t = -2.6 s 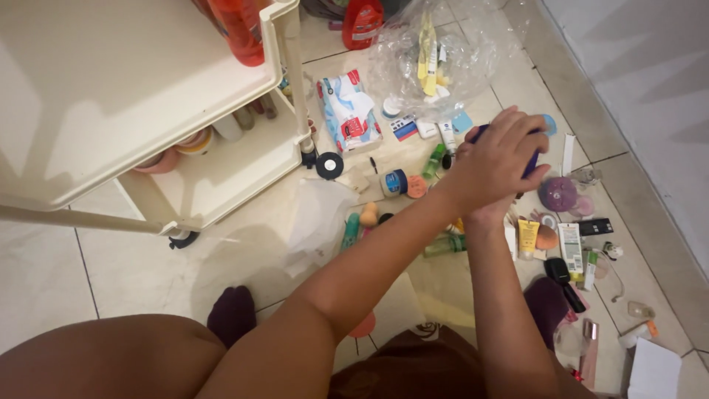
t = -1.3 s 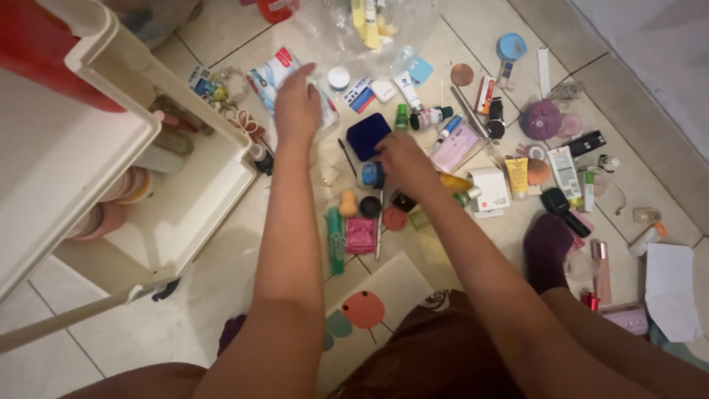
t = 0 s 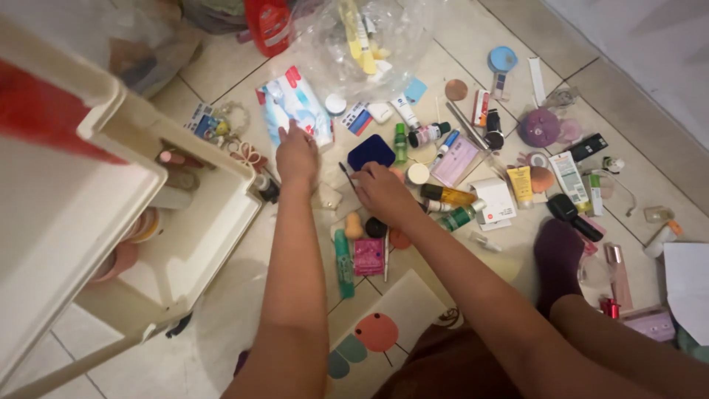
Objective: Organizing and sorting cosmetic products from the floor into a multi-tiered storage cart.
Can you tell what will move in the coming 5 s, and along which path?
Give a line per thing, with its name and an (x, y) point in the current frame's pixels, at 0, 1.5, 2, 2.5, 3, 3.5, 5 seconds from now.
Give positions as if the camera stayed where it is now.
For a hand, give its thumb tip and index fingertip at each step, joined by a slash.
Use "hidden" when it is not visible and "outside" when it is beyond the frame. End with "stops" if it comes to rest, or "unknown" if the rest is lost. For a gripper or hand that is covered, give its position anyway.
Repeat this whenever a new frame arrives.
pack of wet wipes: (294, 109) (277, 97) (264, 117) stops
small white-lidded jar: (335, 104) (272, 89) (294, 105) (314, 119) (309, 120) (304, 122) (304, 122)
clear plastic bag with yellow packaging: (360, 42) (388, 6) (420, 3) (422, 14) stops
small red and white box: (481, 107) (481, 107) (481, 107) (481, 107) (462, 95) (474, 123) (425, 140)
thick metallic makeup pen: (466, 125) (466, 125) (466, 125) (466, 125) (466, 125) (466, 125) (438, 174)
left hand: (312, 142)/(307, 137) (293, 78)/(269, 81) (312, 118)/(305, 97) (324, 127)/(312, 100) (338, 82)/(333, 56) (339, 83)/(335, 54) (251, 137)/(255, 131)
right hand: (357, 189)/(354, 176) (450, 38)/(461, 33) (445, 83)/(482, 43) (485, 116)/(487, 107) (462, 110)/(471, 113) (477, 137)/(475, 134) (461, 163)/(458, 152)

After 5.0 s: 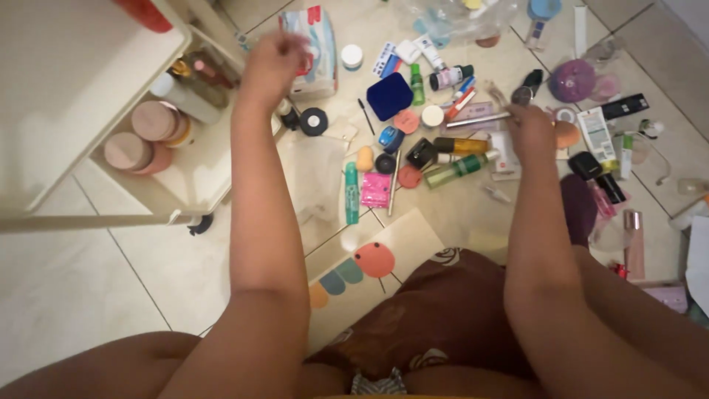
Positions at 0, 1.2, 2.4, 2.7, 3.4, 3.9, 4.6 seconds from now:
thick metallic makeup pen: (480, 119) (605, 44) hidden hidden outside outside outside
frosted white pouch: (310, 177) (407, 12) outside hidden outside outside outside
left hand: (296, 49)/(301, 45) outside outside outside outside outside outside
right hand: (509, 119)/(508, 107) outside outside outside outside outside outside

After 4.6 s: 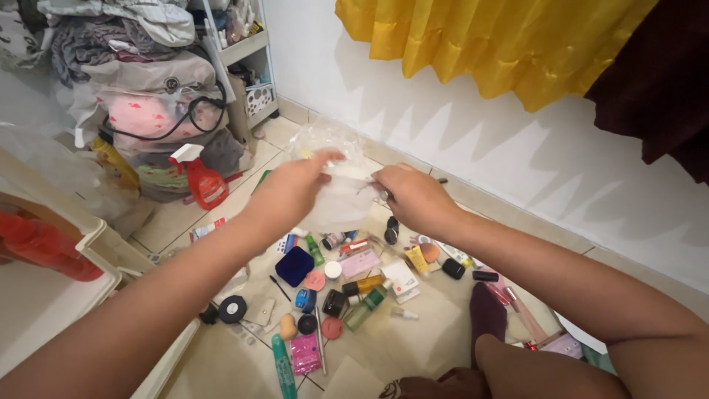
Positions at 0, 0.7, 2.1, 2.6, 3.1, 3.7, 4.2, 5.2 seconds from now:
thick metallic makeup pen: (412, 184) (394, 180) (366, 208) hidden hidden hidden hidden hidden
frosted white pouch: (343, 202) (328, 200) (337, 191) (341, 242) (343, 223) (301, 225) (268, 226) (283, 233)
left hand: (329, 183)/(346, 162) (302, 136)/(288, 145) (336, 189)/(317, 181) (344, 204)/(337, 220) (328, 226)/(323, 220) (245, 228)/(269, 214) (239, 226)/(256, 210) (268, 229)/(293, 210)
right hand: (386, 192)/(379, 185) (367, 185)/(367, 185) (370, 220)/(372, 206) (358, 234)/(348, 247) (361, 231)/(362, 225) (371, 265)/(364, 260) (322, 382)/(317, 379) (329, 232)/(328, 214)

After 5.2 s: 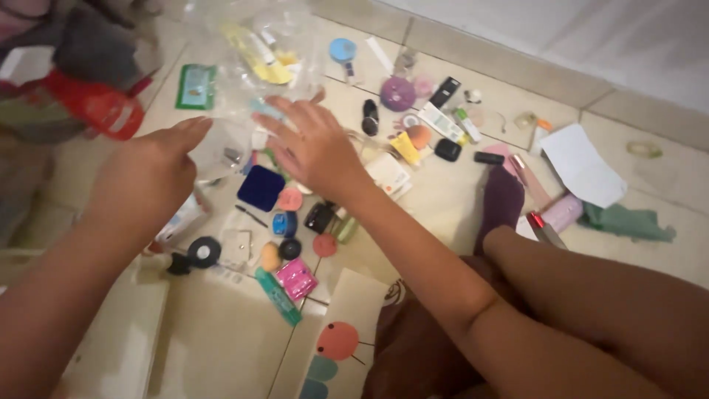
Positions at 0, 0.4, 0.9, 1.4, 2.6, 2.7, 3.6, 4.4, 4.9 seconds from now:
frosted white pouch: (219, 153) (222, 157) (204, 156) (212, 163) (230, 182) (208, 198) stops
pink tube with rose-gold cap: (530, 181) (530, 181) (504, 157) (525, 136) (372, 50) (164, 30) hidden hidden hidden
pink lip gloss: (499, 176) (499, 176) hidden hidden (371, 83) (255, 67) hidden hidden hidden
left hand: (180, 160)/(207, 122) (204, 154)/(224, 118) (193, 149)/(208, 116) (205, 163)/(204, 132) (179, 171)/(154, 104) (92, 141)/(36, 47) unknown
right hand: (273, 143)/(261, 116) (459, 126)/(462, 116) (501, 172)/(518, 175) (508, 146)/(520, 152) (387, 66)/(397, 56) (294, 36)/(301, 15) unknown

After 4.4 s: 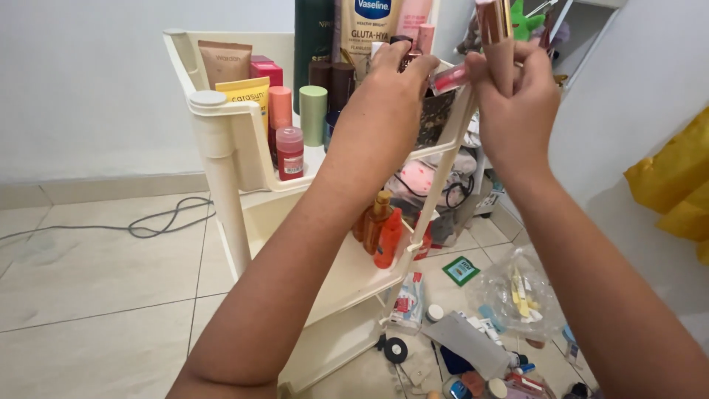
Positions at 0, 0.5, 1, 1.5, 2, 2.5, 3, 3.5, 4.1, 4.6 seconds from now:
pink tube with rose-gold cap: (497, 47) (404, 61) (305, 77) (313, 70) (253, 36) outside (190, 44) (198, 35) (203, 25) (218, 25)
pink lip gloss: (450, 79) (349, 90) (310, 119) (304, 118) (292, 119) stops
left hand: (411, 93)/(430, 58) (421, 246)/(422, 187) (407, 252)/(402, 186) (407, 253)/(408, 184) (284, 15)/outside outside (160, 4)/outside (162, 8)/outside (174, 15)/outside outside
right hand: (474, 57)/(496, 53) (394, 54)/(397, 61) (318, 119)/(322, 108) (319, 110)/(330, 110) unknown

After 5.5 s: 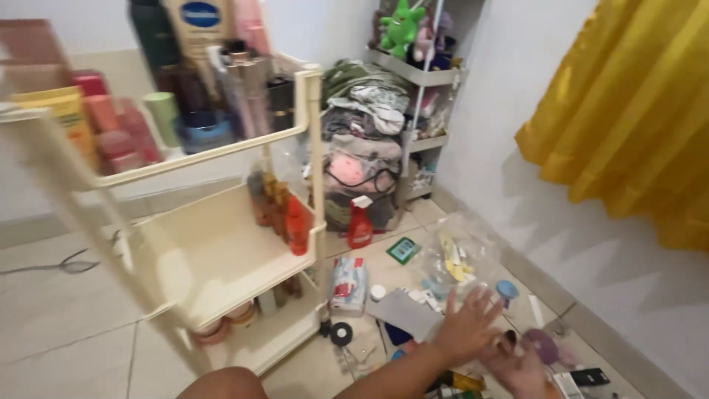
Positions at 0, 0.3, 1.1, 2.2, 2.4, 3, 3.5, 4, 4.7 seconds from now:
left hand: (497, 342)/(501, 311) (489, 348)/(497, 321) (471, 296)/(462, 263) (450, 319)/(443, 291) (491, 326)/(483, 292) (475, 310)/(472, 280) (447, 305)/(446, 280) (462, 330)/(467, 327) (446, 329)/(449, 322)
right hand: (523, 340)/(504, 332) (551, 332)/(514, 313) (506, 328)/(494, 314) (538, 325)/(509, 304) (486, 335)/(464, 325) (508, 330)/(477, 311) (499, 321)/(473, 305) (459, 331)/(431, 323) (445, 340)/(431, 338)

